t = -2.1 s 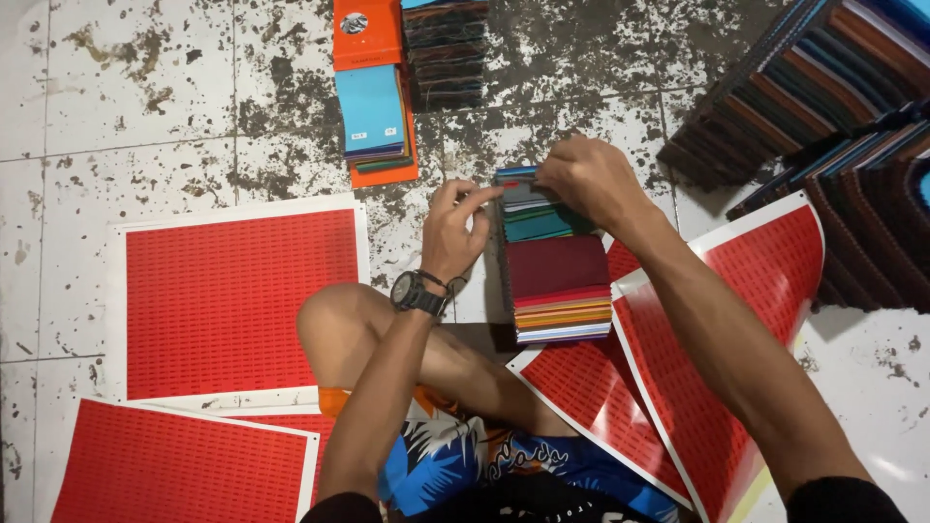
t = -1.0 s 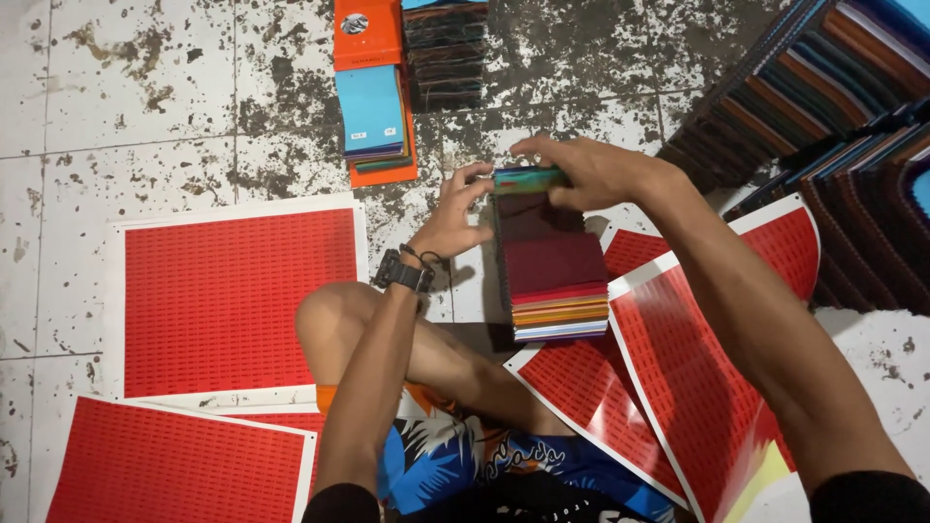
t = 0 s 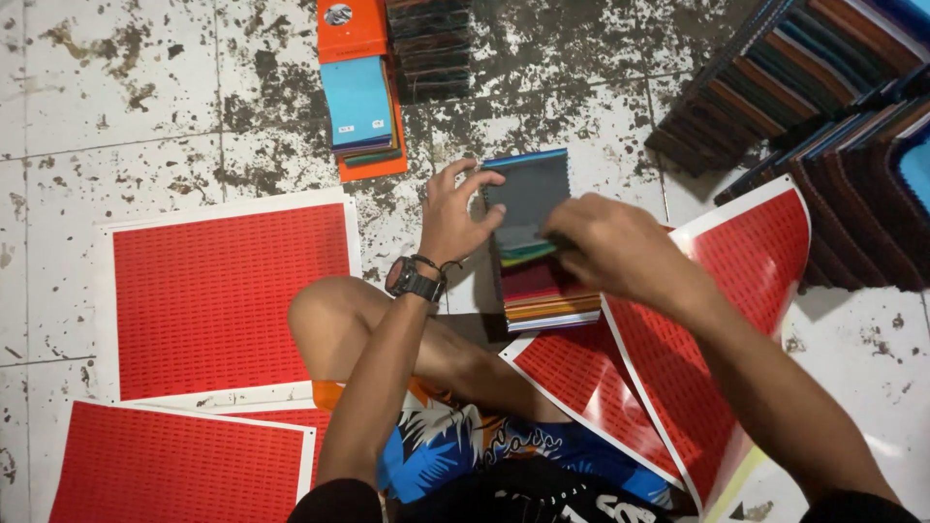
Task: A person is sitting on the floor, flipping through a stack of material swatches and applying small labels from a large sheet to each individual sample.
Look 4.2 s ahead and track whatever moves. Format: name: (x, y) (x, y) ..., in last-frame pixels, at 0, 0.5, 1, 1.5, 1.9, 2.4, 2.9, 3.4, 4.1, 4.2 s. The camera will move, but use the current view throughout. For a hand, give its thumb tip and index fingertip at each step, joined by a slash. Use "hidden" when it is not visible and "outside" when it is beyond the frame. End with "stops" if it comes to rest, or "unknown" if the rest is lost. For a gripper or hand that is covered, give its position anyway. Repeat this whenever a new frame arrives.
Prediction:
large red label sheet: (708, 331) (695, 327) (693, 328) (698, 322) (695, 320) (701, 328) (706, 332) (731, 328) (676, 349) (676, 348)
left hand: (502, 209)/(500, 181) (504, 212)/(501, 182) (505, 213)/(503, 182) (498, 200)/(498, 168) (498, 197)/(498, 167) (497, 202)/(500, 181) (508, 217)/(514, 198) (609, 275)/(622, 260) (739, 358)/(750, 321) (729, 367)/(730, 316)
right hand: (566, 257)/(555, 241) (518, 348)/(542, 270) (558, 321)/(549, 294) (556, 317)/(542, 296) (534, 319)/(538, 289) (511, 346)/(535, 291) (511, 345)/(529, 297) (698, 346)/(726, 331) (666, 398)/(682, 386) (682, 400)/(685, 398)

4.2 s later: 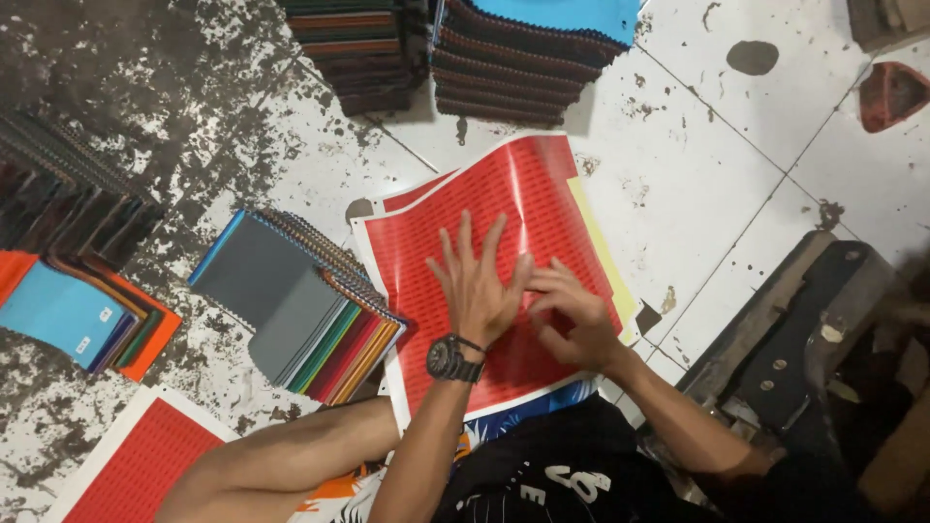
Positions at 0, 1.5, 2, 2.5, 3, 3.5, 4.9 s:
left hand: (530, 261)/(504, 217) (581, 317)/(579, 267) (570, 317)/(585, 280) (575, 326)/(576, 282) (576, 328)/(575, 288) (588, 325)/(572, 289) (565, 309)/(520, 257)
right hand: (526, 313)/(526, 310) (581, 302)/(581, 296) (582, 316)/(588, 301) (576, 313)/(585, 302) (574, 315)/(579, 310) (596, 313)/(588, 304) (583, 314)/(589, 294)

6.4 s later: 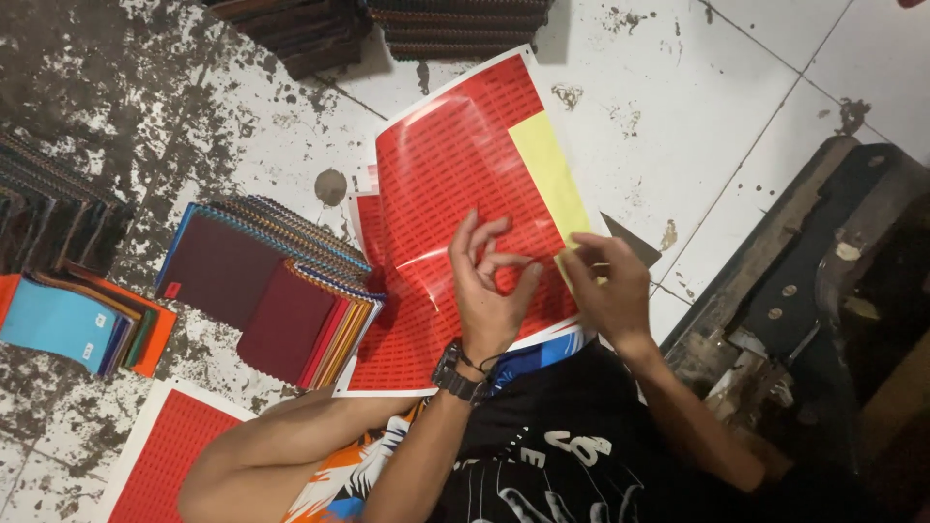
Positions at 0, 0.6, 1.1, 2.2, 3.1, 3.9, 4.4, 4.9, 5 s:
large red label sheet: (477, 230) (478, 233) (494, 235) (485, 244) (489, 246) stops
left hand: (540, 267)/(469, 212) (539, 264)/(527, 211) (563, 281)/(500, 217) (547, 262)/(530, 207) (491, 246)/(462, 207) (537, 252)/(518, 198) (538, 261)/(530, 205) (545, 247)/(513, 201) (545, 243)/(502, 200)
right hand: (560, 257)/(572, 236) (550, 253)/(564, 245) (562, 290)/(561, 265) (569, 259)/(577, 255) (535, 289)/(534, 285) (577, 261)/(593, 248) (562, 267)/(575, 263) (589, 277)/(595, 270) (576, 288)/(582, 277)

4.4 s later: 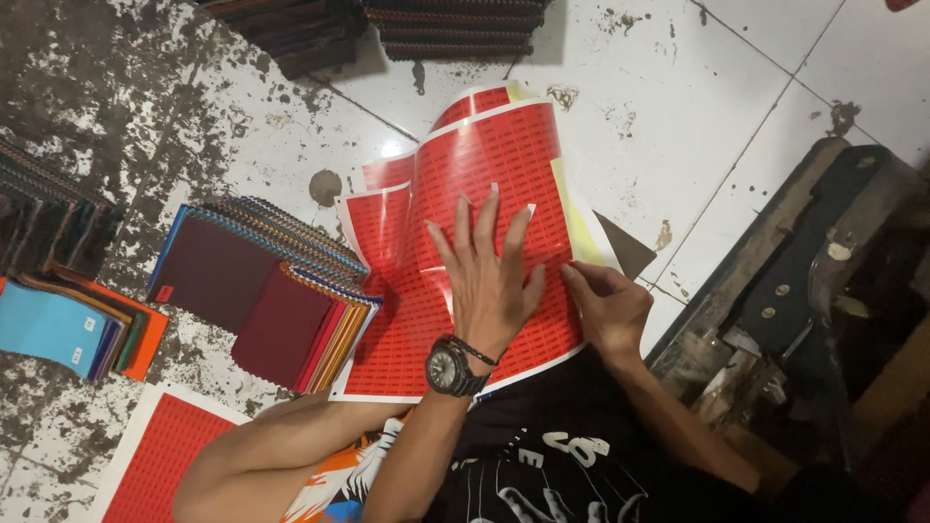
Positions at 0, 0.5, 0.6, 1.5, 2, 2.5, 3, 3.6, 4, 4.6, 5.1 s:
fabric swatch book: (264, 293) (264, 293) (264, 293) (264, 293) (264, 293) (264, 293) (264, 293) (264, 293) (292, 288) (270, 293) (279, 283)
small red label: hidden hidden hidden hidden hidden hidden hidden hidden (48, 379) (70, 365) (73, 363)
small red label: hidden hidden hidden hidden hidden hidden hidden hidden (70, 382) (93, 367) (94, 363)
left hand: (534, 263)/(526, 206) (542, 249)/(510, 203) (542, 245)/(499, 202) (530, 243)/(505, 205) (529, 252)/(510, 215) (494, 239)/(476, 203) (435, 242)/(410, 201) (169, 446)/(160, 361) (46, 421)/(75, 379) (75, 403)/(102, 361) (77, 399)/(105, 356)
right hand: (559, 268)/(571, 264) (586, 278)/(591, 271) (573, 290)/(579, 278) (582, 257)/(592, 244) (560, 264)/(569, 262) (577, 283)/(585, 274) (514, 327)/(521, 313) (319, 303)/(317, 282) (208, 257)/(191, 256) (198, 287)/(201, 280) (214, 269)/(216, 265)

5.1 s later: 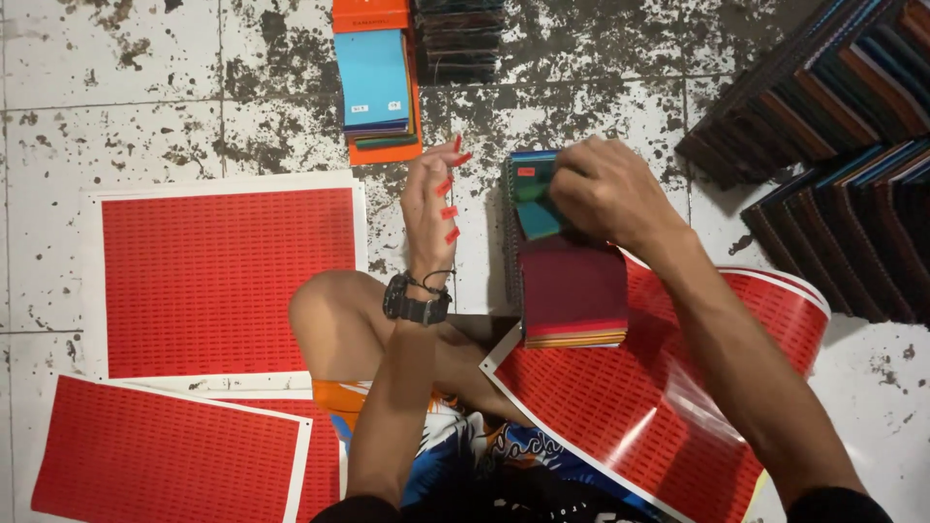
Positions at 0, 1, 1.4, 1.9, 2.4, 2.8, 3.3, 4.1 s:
small red label: (458, 144) (479, 149) (473, 145) (476, 146) (472, 146) (473, 147) (476, 149) (523, 188)
left hand: (435, 164)/(463, 160) (455, 161)/(479, 159) (449, 163)/(475, 161) (452, 162)/(478, 160) (447, 162)/(474, 159) (449, 164)/(476, 162) (453, 163)/(479, 160) (479, 166)/(515, 185)
right hand: (555, 194)/(562, 196) (553, 175)/(555, 165) (555, 184)/(568, 195) (554, 175)/(557, 170) (555, 193)/(563, 196) (548, 173)/(553, 171) (550, 179)/(565, 186) (538, 196)/(533, 188)

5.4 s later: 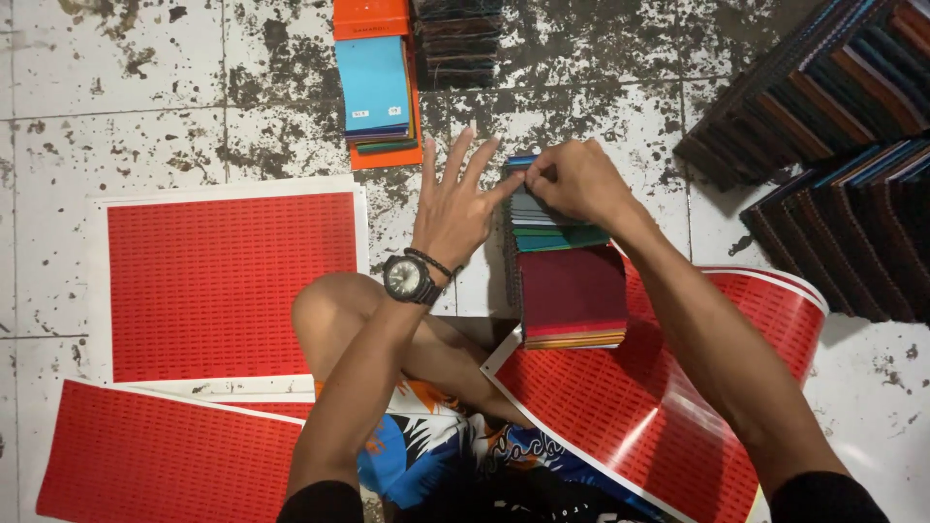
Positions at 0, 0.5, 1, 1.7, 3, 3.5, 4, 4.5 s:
small red label: hidden hidden hidden hidden hidden (472, 151) (516, 184) (524, 172)
left hand: (495, 192)/(521, 182) (487, 188)/(519, 163) (482, 172)/(486, 128) (494, 172)/(501, 131) (489, 193)/(520, 177) (460, 183)/(459, 134) (491, 175)/(490, 122) (472, 189)/(499, 172)
right hand: (533, 184)/(530, 182) (546, 170)/(551, 167) (545, 193)/(534, 183) (537, 188)/(531, 185) (543, 174)/(544, 156) (546, 177)/(554, 185) (537, 194)/(526, 187) (535, 185)/(529, 180)

